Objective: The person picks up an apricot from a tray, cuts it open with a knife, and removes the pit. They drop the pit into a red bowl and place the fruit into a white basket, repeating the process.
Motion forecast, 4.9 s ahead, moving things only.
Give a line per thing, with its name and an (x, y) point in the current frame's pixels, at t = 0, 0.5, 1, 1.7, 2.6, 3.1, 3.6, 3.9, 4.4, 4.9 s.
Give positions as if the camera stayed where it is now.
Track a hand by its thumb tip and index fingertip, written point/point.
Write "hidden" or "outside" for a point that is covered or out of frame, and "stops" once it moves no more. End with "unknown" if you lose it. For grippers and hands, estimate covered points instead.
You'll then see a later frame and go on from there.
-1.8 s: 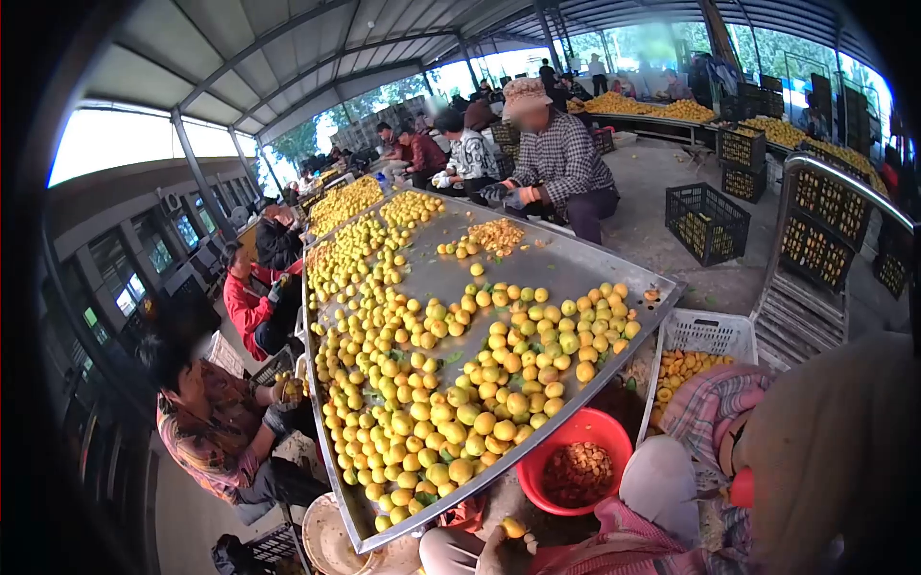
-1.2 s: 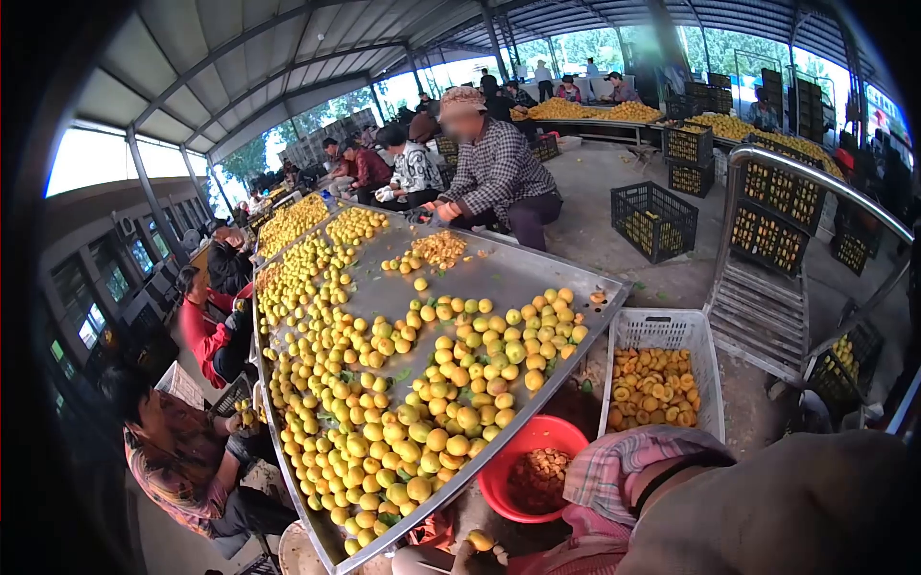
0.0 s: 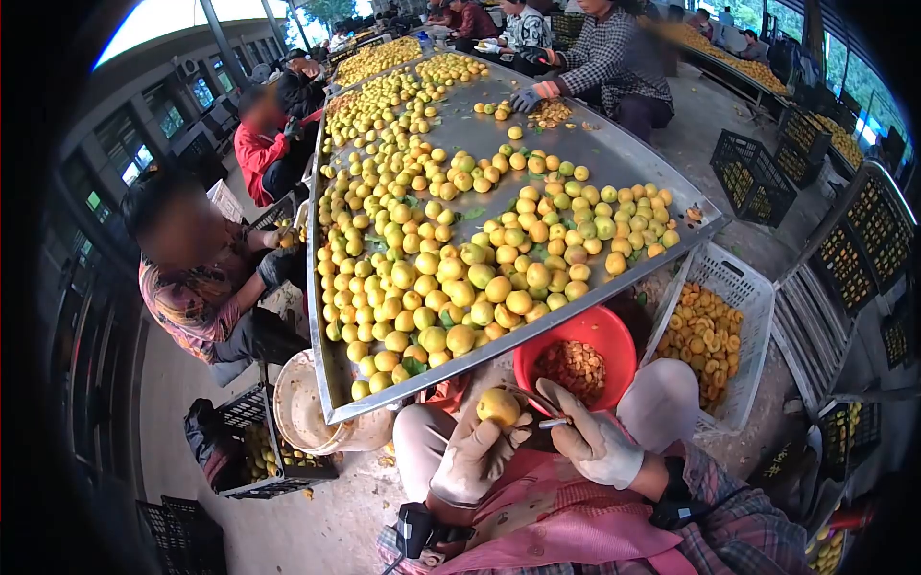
curved knife with red handle: (551, 417) (545, 431) (542, 436) (545, 432) (548, 428) (543, 430) (542, 425) (542, 429) (542, 429) (525, 429)
yellow apricot: (498, 407) (505, 417) (512, 423) (511, 419) (518, 421) (511, 423) (518, 418) (518, 422) (513, 419) (508, 418)
left hand: (485, 424)/(503, 387) (527, 440)/(510, 395) (534, 441)/(515, 399) (526, 439)/(525, 410) (541, 436)/(515, 403) (529, 435)/(520, 413) (504, 417)/(524, 406) (534, 426)/(520, 398) (536, 432)/(518, 404) (530, 424)/(508, 402)
right hand: (554, 433)/(551, 383) (549, 446)/(543, 395) (541, 453)/(538, 407) (542, 448)/(536, 398) (543, 443)/(534, 392) (536, 445)/(528, 397) stops

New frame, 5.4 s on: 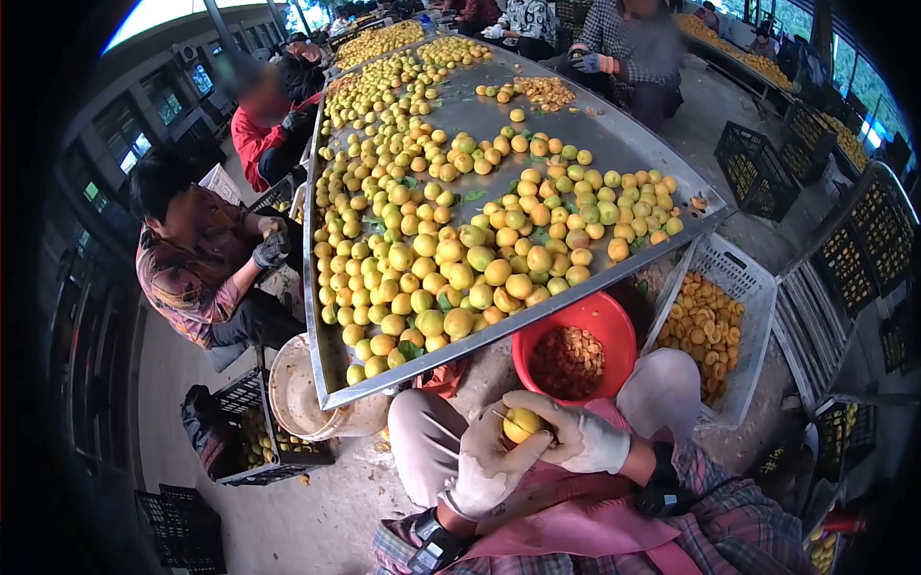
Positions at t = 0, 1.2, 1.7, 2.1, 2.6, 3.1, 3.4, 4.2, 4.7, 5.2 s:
curved knife with red handle: (507, 418) (575, 432) (570, 433) (576, 428) (719, 367) (579, 406) (567, 403) (554, 413) stops
yellow apricot: (522, 424) (562, 426) (557, 429) (546, 423) (535, 421) (532, 415) (531, 417) (530, 432) stops
left hand: (544, 437)/(531, 411) (568, 442)/(562, 411) (563, 447)/(556, 422) (553, 439)/(555, 410) (542, 431)/(539, 400) (537, 432)/(527, 395) (538, 433)/(525, 396) (538, 448)/(527, 418) (531, 440)/(527, 418) (525, 438)/(522, 419)
right hand: (532, 447)/(512, 392) (560, 449)/(553, 402) (557, 450)/(548, 412) (561, 440)/(549, 404) (711, 328)/(728, 301) (560, 405)/(563, 363) (539, 417)/(553, 360) (540, 435)/(536, 388) (539, 434)/(531, 396) (534, 435)/(522, 407)

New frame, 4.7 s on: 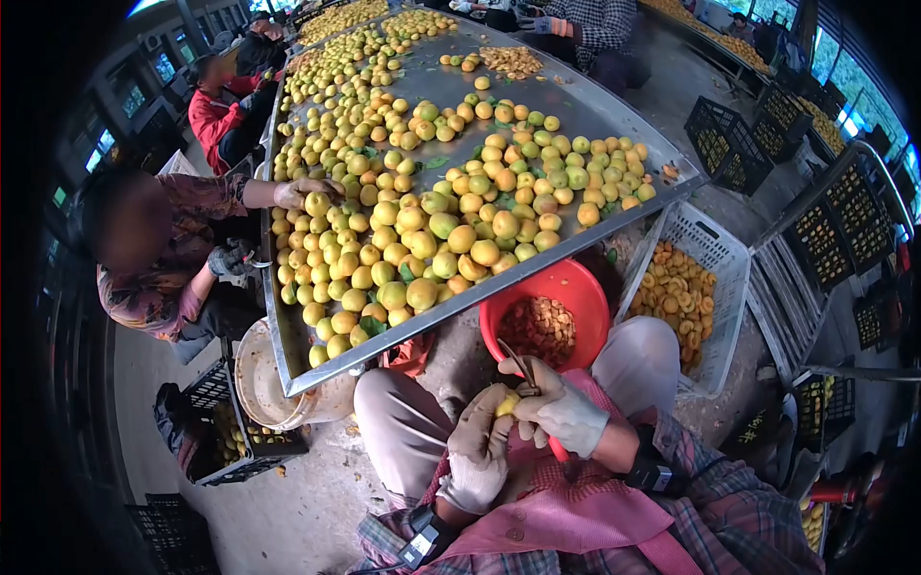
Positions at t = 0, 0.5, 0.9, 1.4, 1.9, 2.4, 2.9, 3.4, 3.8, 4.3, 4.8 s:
curved knife with red handle: (528, 385) (522, 386) (526, 386) (528, 391) (522, 402) (670, 319) (594, 377) (608, 352) (591, 401) (554, 399) (560, 359)
yellow apricot: (507, 402) (503, 403) (499, 400) (498, 409) (485, 407) (481, 400) (491, 409) (497, 414) (501, 419) (508, 438) (517, 442)
left hand: (507, 418)/(501, 394) (500, 415)/(495, 394) (498, 413)/(490, 389) (507, 423)/(495, 389) (476, 416)/(479, 389) (465, 403)/(481, 383) (506, 413)/(498, 390) (526, 417)/(517, 406) (534, 420)/(521, 406) (541, 443)/(531, 423) (493, 413)/(520, 422)
right hand: (516, 410)/(504, 369) (510, 412)/(495, 381) (506, 403)/(492, 384) (507, 405)/(491, 395) (505, 417)/(486, 393) (661, 300)/(668, 270) (592, 366)/(576, 332) (573, 341)/(548, 357) (544, 396)/(533, 396) (502, 415)/(505, 415) (517, 364)/(507, 383)

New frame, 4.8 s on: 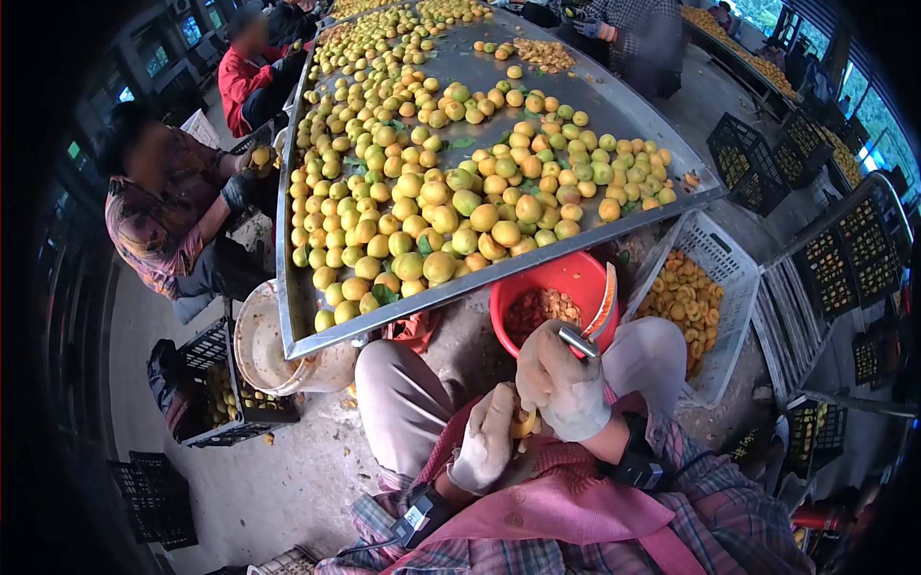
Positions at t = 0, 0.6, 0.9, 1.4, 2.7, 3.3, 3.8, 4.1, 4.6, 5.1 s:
curved knife with red handle: (581, 338) (538, 397) (582, 333) (566, 381) (525, 429) (592, 352) (505, 378) (499, 377) (574, 310) (573, 329)
yellow apricot: (525, 423) (517, 443) (520, 421) (522, 429) hidden (507, 433) (473, 391) (478, 392) (477, 379) (542, 357)
left hand: (505, 390)/(529, 403) (498, 405)/(527, 428) (518, 396)/(537, 411) (550, 442)/(549, 416) (545, 395)/(531, 371) (498, 389)/(534, 428) (458, 388)/(485, 389) (452, 377)/(486, 376) (449, 358)/(480, 357) (484, 361)/(518, 347)
right hand: (538, 339)/(526, 358) (488, 415)/(499, 416) (543, 337)/(542, 371) (523, 398)/(523, 404) (482, 449)/(488, 444) (567, 343)/(552, 391) (487, 394)/(477, 369) (488, 405)/(474, 366) (553, 327)/(558, 308) (556, 354)/(544, 345)

